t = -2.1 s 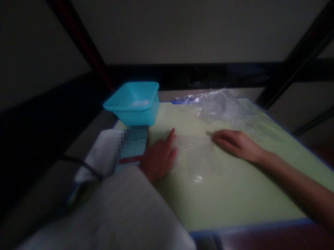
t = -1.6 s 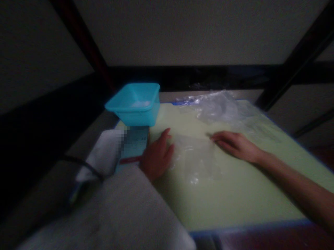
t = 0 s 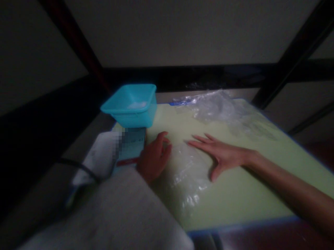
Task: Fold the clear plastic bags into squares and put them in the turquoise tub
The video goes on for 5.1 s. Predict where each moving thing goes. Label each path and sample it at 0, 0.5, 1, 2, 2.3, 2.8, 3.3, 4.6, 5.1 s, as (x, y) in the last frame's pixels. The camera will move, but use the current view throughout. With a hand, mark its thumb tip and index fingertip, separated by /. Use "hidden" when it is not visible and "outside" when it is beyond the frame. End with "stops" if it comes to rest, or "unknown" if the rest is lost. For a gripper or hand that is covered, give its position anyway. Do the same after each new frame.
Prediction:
clear plastic bag: (190, 170) (192, 168) (194, 162) (193, 166) (193, 165) stops
left hand: (170, 145)/(169, 135) (170, 143)/(169, 135) (170, 144)/(169, 135) (191, 167)/(187, 146) (190, 168)/(185, 146) (193, 168)/(186, 142) (198, 178)/(190, 150) (180, 159)/(181, 164) (177, 156)/(177, 163)

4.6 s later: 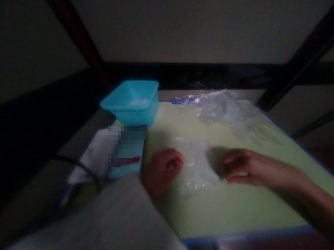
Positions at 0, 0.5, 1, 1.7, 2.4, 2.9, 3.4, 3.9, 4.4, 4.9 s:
clear plastic bag: (196, 165) (195, 165) (195, 166) (195, 166) (193, 165) (193, 166) (192, 165) (193, 152) (191, 149) (190, 150)
left hand: (181, 161)/(182, 166) (178, 157)/(178, 164) (178, 157)/(178, 163) (178, 158)/(177, 164) (175, 153)/(175, 158) (172, 153)/(173, 159) (175, 154)/(175, 160) (175, 152)/(175, 158) (172, 149)/(170, 144) (173, 148)/(169, 143)
right hand: (227, 184)/(229, 188) (227, 186)/(236, 191) (226, 186)/(233, 192) (230, 184)/(223, 186) (222, 175)/(218, 175) (220, 172)/(212, 171) (220, 170)/(211, 169) (213, 151)/(218, 155) (210, 146)/(212, 139) (210, 146)/(212, 141)

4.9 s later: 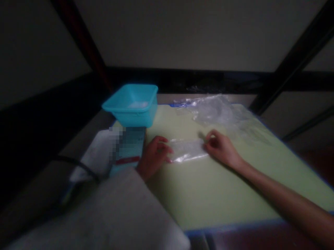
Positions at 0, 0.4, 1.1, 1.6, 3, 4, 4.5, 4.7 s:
left hand: (171, 149)/(168, 144) (170, 148)/(166, 142) (171, 150)/(169, 144) (190, 156)/(190, 146) unknown
right hand: (206, 147)/(207, 142) (207, 145)/(209, 142) (197, 156)/(195, 141) (196, 162)/(194, 140) (199, 157)/(194, 140) (181, 164)/(180, 143) (192, 162)/(191, 141) (193, 161)/(192, 141)

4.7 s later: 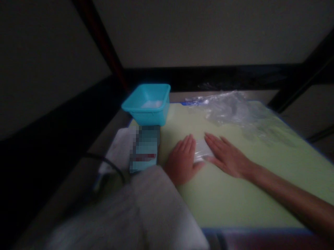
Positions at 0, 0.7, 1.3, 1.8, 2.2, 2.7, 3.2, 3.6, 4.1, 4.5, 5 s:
left hand: (203, 163)/(196, 143) (199, 162)/(192, 141) (194, 161)/(193, 140) (191, 159)/(193, 139) (186, 149)/(188, 133) (184, 146)/(185, 133) (202, 166)/(199, 146) (203, 167)/(199, 146) (203, 168)/(201, 147) (208, 189)/(215, 161) (211, 193)/(218, 164)
right hand: (206, 160)/(204, 139) (209, 155)/(206, 137) (224, 132)/(217, 131) (224, 132)/(218, 131) (227, 133)/(226, 137) (224, 147)/(224, 155) (220, 160)/(223, 163) (220, 163)/(223, 166) (223, 165)/(224, 168) (234, 178)/(222, 169) (233, 177)/(219, 168)

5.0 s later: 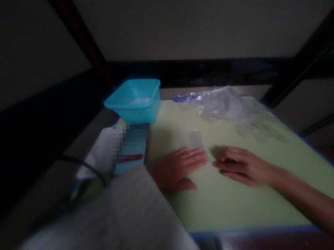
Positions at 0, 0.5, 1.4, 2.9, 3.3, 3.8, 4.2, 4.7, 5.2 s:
left hand: (202, 194)/(211, 163) (201, 194)/(210, 163) (194, 189)/(200, 158) (186, 161)/(185, 143) (189, 166)/(191, 151) (191, 170)/(189, 159) stops
right hand: (225, 177)/(212, 167) (226, 176)/(212, 168) (224, 178)/(210, 166) (214, 161)/(212, 161) (215, 165)/(214, 167) (215, 165)/(215, 168) (215, 166)/(215, 169) (214, 165)/(215, 168) (213, 163)/(212, 164)

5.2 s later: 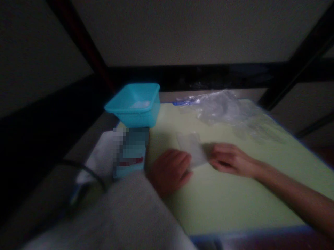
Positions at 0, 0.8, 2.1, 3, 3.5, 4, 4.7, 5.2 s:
left hand: (190, 172)/(190, 164) (188, 165)/(191, 164) (190, 166)/(193, 164) (188, 163)/(190, 169) (186, 155)/(188, 164) (187, 158)/(185, 151) (183, 154)/(180, 145) (183, 156)/(180, 145)
right hand: (212, 165)/(212, 166) (206, 171)/(204, 165) (210, 166)/(202, 163) (211, 160)/(207, 163) (204, 152)/(203, 142) (203, 151)/(203, 141) (202, 149)/(204, 140) (205, 148)/(202, 143)

